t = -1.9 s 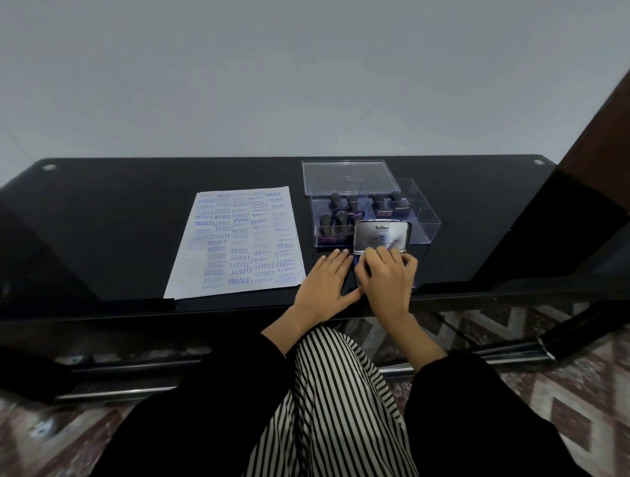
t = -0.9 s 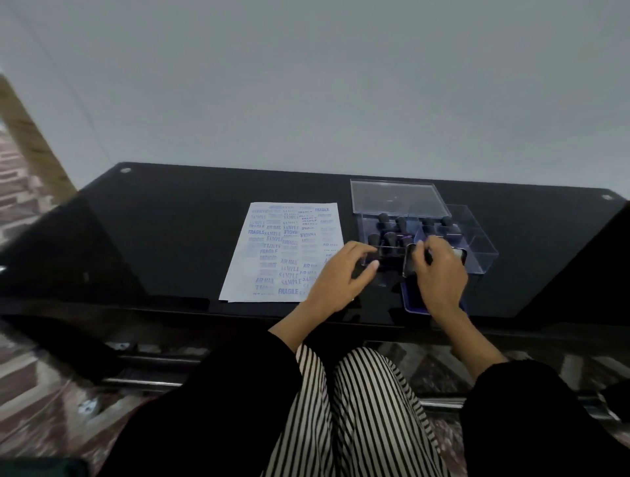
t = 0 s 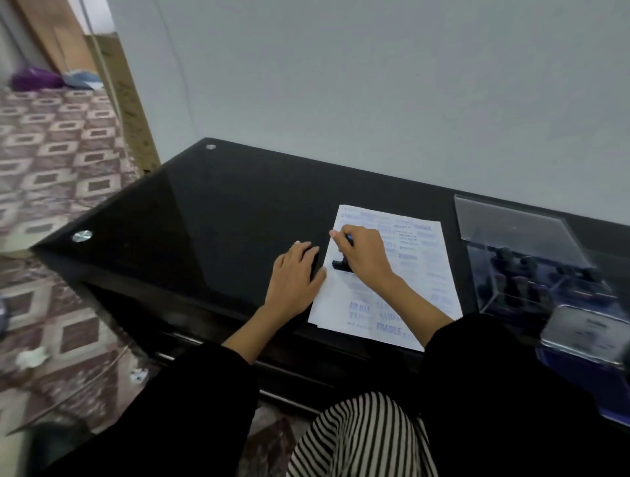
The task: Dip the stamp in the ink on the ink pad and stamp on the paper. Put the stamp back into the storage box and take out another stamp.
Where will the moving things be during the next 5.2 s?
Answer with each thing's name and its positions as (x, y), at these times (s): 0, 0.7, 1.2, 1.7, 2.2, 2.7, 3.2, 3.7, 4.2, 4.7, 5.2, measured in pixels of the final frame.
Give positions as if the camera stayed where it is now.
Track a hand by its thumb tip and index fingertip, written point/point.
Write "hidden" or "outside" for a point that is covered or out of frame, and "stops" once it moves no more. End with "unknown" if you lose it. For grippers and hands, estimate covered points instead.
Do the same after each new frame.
black stamp with blue top: (345, 256) (337, 266) (335, 268) (334, 269) (337, 266) (377, 264) (475, 236) (524, 226) (510, 245) (492, 251) (493, 258)
left hand: (322, 263)/(314, 242) (324, 268)/(312, 242) (324, 268)/(312, 243) (324, 268)/(312, 245) (323, 269)/(312, 244) (320, 267)/(313, 243) (334, 256)/(326, 238) (500, 254)/(487, 227) (515, 275)/(491, 238) stops
right hand: (333, 229)/(344, 250) (331, 243)/(340, 263) (334, 247)/(341, 266) (333, 257)/(337, 273) (335, 241)/(344, 259) (381, 238)/(377, 257) (475, 212)/(469, 227) (517, 221)/(528, 203) (502, 237)/(505, 228) (488, 245)/(481, 242) (502, 247)/(502, 244)

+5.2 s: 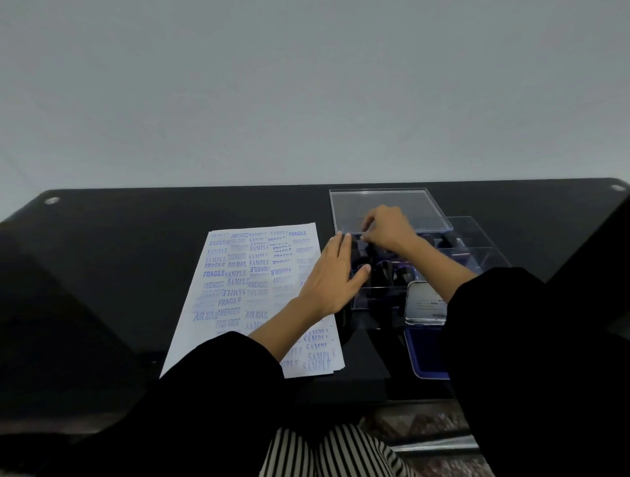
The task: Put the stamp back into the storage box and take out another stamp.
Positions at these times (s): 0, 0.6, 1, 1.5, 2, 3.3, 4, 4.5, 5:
black stamp with purple top: hidden hidden (406, 259) (425, 243) (474, 304) (447, 340) (447, 341) (452, 350) (445, 341)
left hand: (368, 263)/(348, 229) (390, 264)/(379, 232) (388, 272)/(374, 242) (398, 262)/(390, 233) (422, 307)/(408, 286) (439, 377)/(404, 321) (438, 376)/(401, 321) stops
right hand: (363, 235)/(365, 232) (399, 260)/(407, 250) (400, 264)/(406, 250) (412, 241)/(417, 224) (461, 299)/(466, 276) (445, 317)/(449, 327) (441, 324)/(448, 339) (445, 344)/(455, 357) (440, 321)/(452, 339)

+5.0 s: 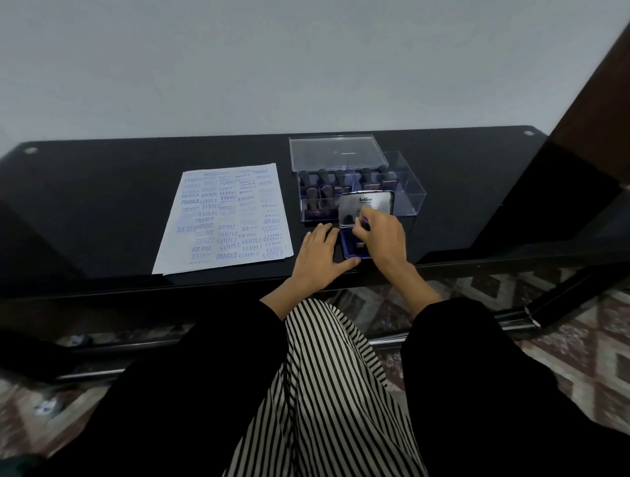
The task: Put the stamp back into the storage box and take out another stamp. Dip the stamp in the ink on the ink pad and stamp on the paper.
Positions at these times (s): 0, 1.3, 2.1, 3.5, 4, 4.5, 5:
black stamp with purple top: (363, 231) (363, 229) (300, 205) (174, 226) (174, 225) (173, 225) (194, 209)
left hand: (358, 255)/(335, 224) (358, 255)/(335, 224) (234, 205)/(244, 197) (157, 231)/(153, 213) stops
right hand: (361, 219)/(367, 229) (359, 220)/(365, 227) (295, 183)/(303, 198) (172, 220)/(172, 222) (173, 217)/(170, 220) (172, 216)/(171, 220) (190, 191)/(197, 205)

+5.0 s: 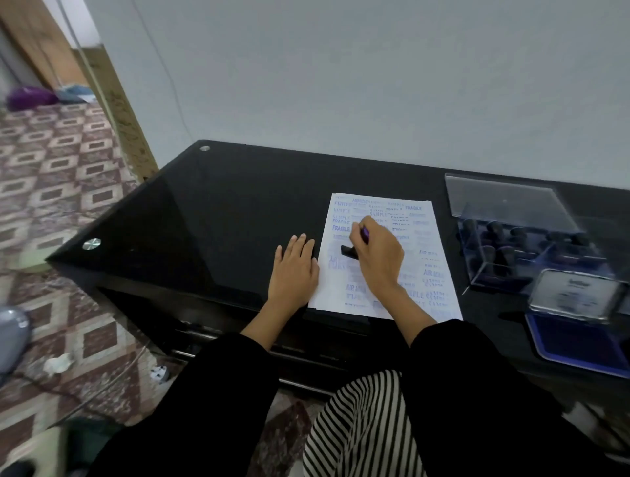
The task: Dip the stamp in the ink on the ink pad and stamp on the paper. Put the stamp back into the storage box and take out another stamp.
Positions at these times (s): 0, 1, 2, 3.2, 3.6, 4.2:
black stamp with purple top: (357, 244) (536, 276) (602, 315) (586, 316) (571, 315) (566, 317)
left hand: (312, 256)/(309, 235) (436, 264)/(449, 249) (571, 362)/(529, 300) (574, 364)/(526, 304) (568, 359)/(529, 295) (570, 361)/(532, 302)
right hand: (358, 223)/(363, 240) (526, 257)/(528, 258) (591, 299)/(607, 302) (564, 309)/(573, 312) (568, 288)/(572, 298) (557, 294)/(562, 299)

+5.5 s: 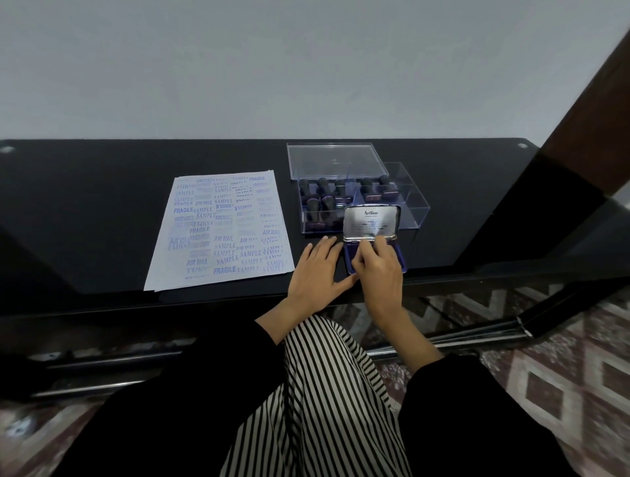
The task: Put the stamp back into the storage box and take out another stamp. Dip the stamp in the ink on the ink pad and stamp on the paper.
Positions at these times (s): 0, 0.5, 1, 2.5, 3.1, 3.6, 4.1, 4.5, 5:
black stamp with purple top: hidden hidden hidden (173, 229) (166, 246) (168, 248) (168, 248) (168, 248) (172, 240)
left hand: (356, 270)/(340, 237) (358, 270)/(340, 237) (359, 270)/(340, 235) (129, 239)/(135, 218) (148, 249)/(141, 229) stops
right hand: (367, 252)/(364, 261) (365, 224)/(365, 235) (362, 237)/(362, 241) (147, 197)/(174, 221) (141, 221)/(166, 236) (156, 220)/(172, 236) (158, 220)/(171, 235) (162, 221)/(170, 233) (163, 208)/(174, 228)

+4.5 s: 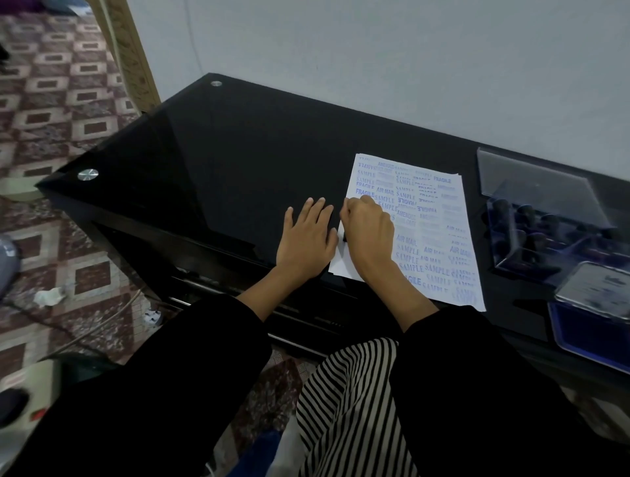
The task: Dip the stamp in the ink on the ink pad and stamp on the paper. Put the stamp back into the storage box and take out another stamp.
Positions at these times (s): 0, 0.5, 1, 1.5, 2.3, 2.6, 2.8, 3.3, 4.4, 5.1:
black stamp with purple top: (348, 230) (356, 224) (424, 241) (594, 210) (579, 248) (574, 247) hidden hidden hidden hidden
purple stamp with white label: hidden hidden hidden hidden hidden hidden hidden (548, 247) outside (609, 321)
left hand: (332, 225)/(327, 200) (332, 225)/(328, 201) (332, 226)/(329, 204) (509, 234)/(511, 209) (552, 238)/(547, 214) (552, 239)/(548, 213) (552, 238)/(547, 214) (539, 231)/(543, 215) (570, 314)/(565, 287) (575, 351)/(550, 289)
right hand: (355, 201)/(353, 215) (363, 189)/(361, 212) (425, 203)/(437, 235) (593, 200)/(609, 186) (562, 247)/(565, 235) (562, 247)/(565, 235) (551, 231)/(564, 231) (539, 244)/(555, 233) outside (615, 294)/(612, 309)

